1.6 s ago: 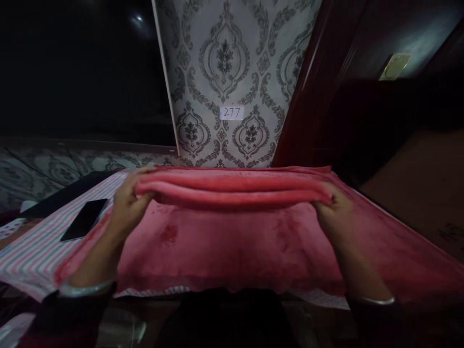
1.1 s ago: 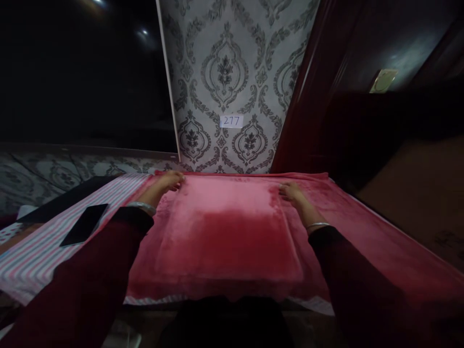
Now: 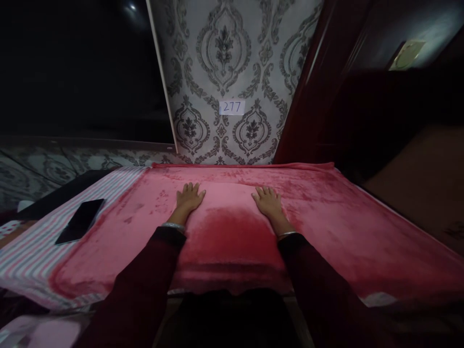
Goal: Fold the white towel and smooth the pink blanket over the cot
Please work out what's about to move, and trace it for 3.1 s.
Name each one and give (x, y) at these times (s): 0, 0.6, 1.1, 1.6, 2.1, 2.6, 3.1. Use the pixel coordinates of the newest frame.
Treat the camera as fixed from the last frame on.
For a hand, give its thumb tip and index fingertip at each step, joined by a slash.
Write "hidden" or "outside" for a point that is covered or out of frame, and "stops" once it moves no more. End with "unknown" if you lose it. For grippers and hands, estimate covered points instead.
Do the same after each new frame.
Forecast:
left hand: (204, 191)/(198, 184) (216, 193)/(215, 185) (215, 197)/(210, 187) (213, 210)/(213, 199) (206, 232)/(203, 215) (207, 246)/(205, 224) (206, 264)/(207, 240)
right hand: (254, 194)/(256, 189) (226, 196)/(223, 187) (256, 197)/(257, 189) (247, 215)/(245, 203) (256, 234)/(257, 218) (269, 246)/(265, 224) (267, 261)/(265, 238)

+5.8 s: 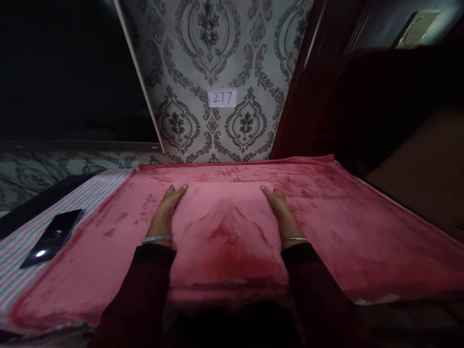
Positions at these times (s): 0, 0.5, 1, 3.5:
folded pink plush towel: hidden (226, 229) (223, 209) (225, 220)

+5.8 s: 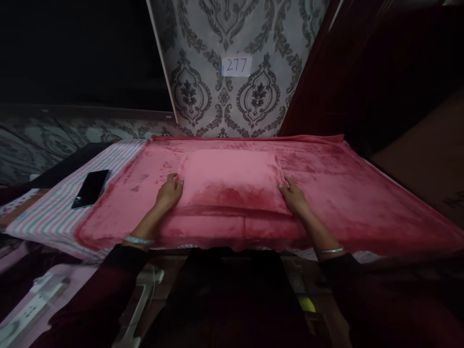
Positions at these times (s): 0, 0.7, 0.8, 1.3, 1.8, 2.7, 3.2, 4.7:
right hand: (278, 184)/(280, 175) (270, 178)/(273, 165) (253, 178)/(254, 162) (237, 193)/(236, 178) (235, 190)/(225, 180) (229, 167)/(225, 159) (201, 181)/(192, 172) (183, 165)/(182, 158)

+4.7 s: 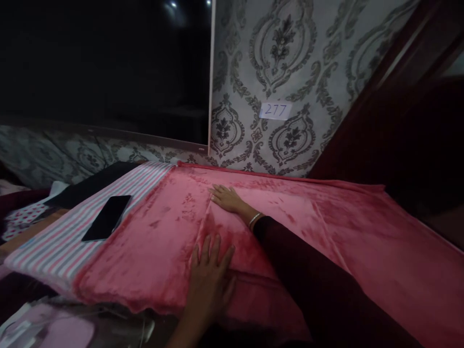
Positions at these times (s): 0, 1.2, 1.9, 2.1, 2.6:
left hand: (226, 274)/(233, 246) (303, 235)/(308, 225) (311, 206)/(306, 197) (313, 206)/(309, 193) (255, 223)/(252, 205)
right hand: (211, 198)/(209, 189) (288, 280)/(281, 250) (290, 281)/(284, 250) (291, 280)/(284, 250) (307, 257)/(301, 233)

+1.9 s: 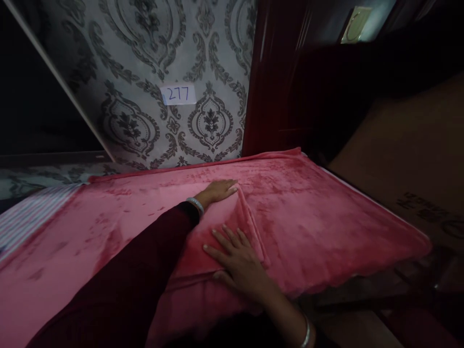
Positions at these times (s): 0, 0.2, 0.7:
left hand: (236, 189)/(236, 181) (236, 189)/(235, 177) (171, 230)/(173, 209)
right hand: (211, 276)/(203, 247) (210, 275)/(203, 247) (222, 245)/(219, 223)

